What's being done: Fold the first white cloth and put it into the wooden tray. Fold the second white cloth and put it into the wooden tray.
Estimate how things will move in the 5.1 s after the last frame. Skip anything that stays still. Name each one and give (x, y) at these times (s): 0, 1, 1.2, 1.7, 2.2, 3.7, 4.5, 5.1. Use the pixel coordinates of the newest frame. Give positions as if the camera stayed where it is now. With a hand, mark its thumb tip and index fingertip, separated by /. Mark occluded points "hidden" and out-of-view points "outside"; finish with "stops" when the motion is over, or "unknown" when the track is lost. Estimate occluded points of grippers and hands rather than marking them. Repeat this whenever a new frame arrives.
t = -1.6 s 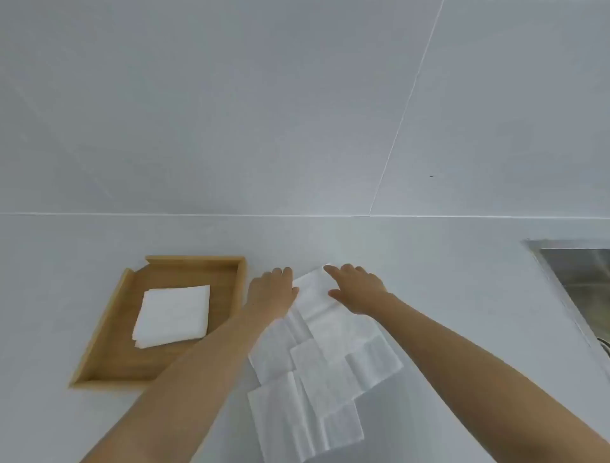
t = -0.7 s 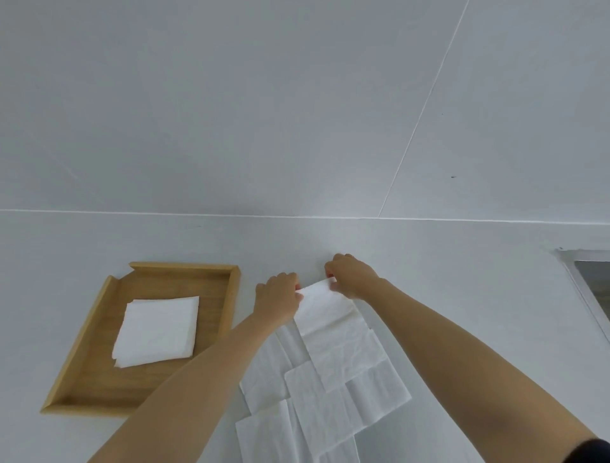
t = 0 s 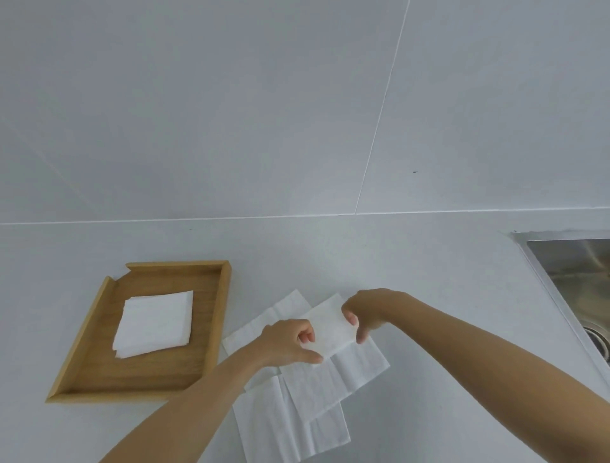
white cloth: (329, 327) (320, 323) (293, 303) (153, 304) (153, 323) stops
white cloth: (335, 375) (335, 375) (335, 375) (335, 375) (335, 375) (335, 375) (326, 375) (319, 364)
left hand: (321, 352)/(312, 340) (300, 312)/(294, 309) (271, 291)/(267, 292) (140, 284)/(128, 273) (135, 308)/(129, 296) (308, 315)/(315, 302) (346, 316)/(354, 317) (314, 321)/(312, 323)
right hand: (355, 335)/(351, 317) (330, 301)/(334, 292) (308, 284)/(312, 275) (181, 292)/(181, 276) (188, 301)/(181, 302) (347, 329)/(356, 304) (373, 362)/(373, 362) (365, 354)/(351, 346)

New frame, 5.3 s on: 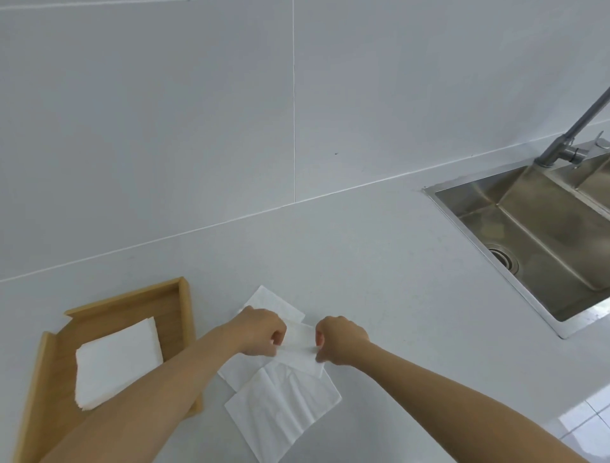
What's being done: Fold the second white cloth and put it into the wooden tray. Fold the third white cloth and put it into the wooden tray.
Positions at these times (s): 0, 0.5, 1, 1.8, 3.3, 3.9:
white cloth: (298, 348) (297, 344) (292, 327) (111, 348) (114, 361) (114, 361)
white cloth: (251, 361) (251, 361) (251, 361) (251, 361) (251, 361) (256, 340)
left hand: (278, 343)/(277, 340) (293, 324)/(296, 305) (278, 311)/(277, 308) (91, 339)/(71, 327) (245, 291)/(255, 274) (262, 301)/(266, 292)
right hand: (322, 352)/(319, 343) (319, 333)/(326, 317) (311, 318)/(314, 312) (148, 318)/(153, 313) (276, 306)/(288, 281) (282, 322)/(286, 317)

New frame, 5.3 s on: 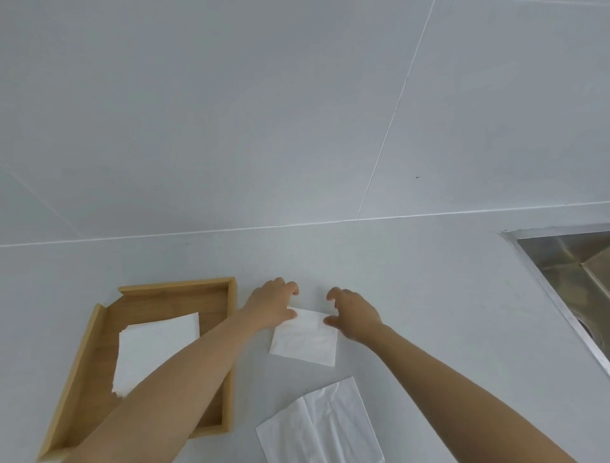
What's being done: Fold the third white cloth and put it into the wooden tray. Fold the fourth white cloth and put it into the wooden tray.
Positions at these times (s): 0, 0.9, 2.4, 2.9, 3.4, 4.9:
white cloth: (306, 337) (268, 309) (157, 343) stops
white cloth: (321, 427) (321, 427) (321, 427) (321, 427) (322, 450) (316, 416)
left hand: (296, 309)/(297, 290) (243, 290)/(236, 294) (206, 332)/(210, 317) (331, 387)/(348, 368) (335, 384)/(347, 387) (302, 385)/(297, 357)
right hand: (323, 315)/(326, 294) (288, 296)/(291, 296) (255, 327)/(254, 298) (352, 412)/(369, 379) (352, 451)/(368, 440) (330, 386)/(340, 362)

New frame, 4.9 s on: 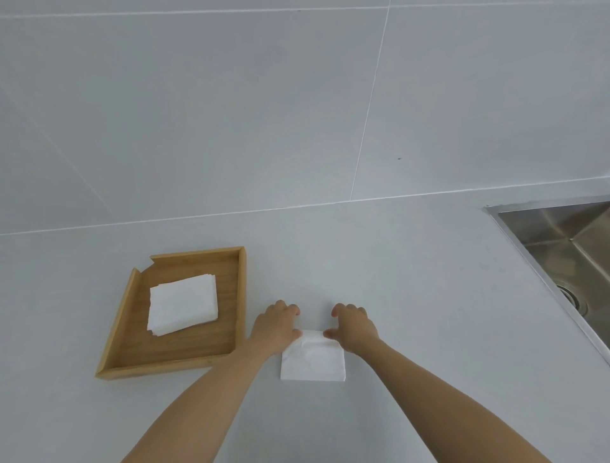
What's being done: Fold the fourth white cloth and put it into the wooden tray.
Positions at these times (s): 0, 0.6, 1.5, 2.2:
white cloth: (314, 356) (310, 363) (184, 298) (186, 304)
left hand: (300, 328)/(297, 309) (295, 336)/(299, 335) (167, 294)/(170, 281) (163, 305)/(158, 283)
right hand: (324, 328)/(333, 312) (333, 342)/(331, 339) (215, 283)/(202, 281) (219, 300)/(210, 285)

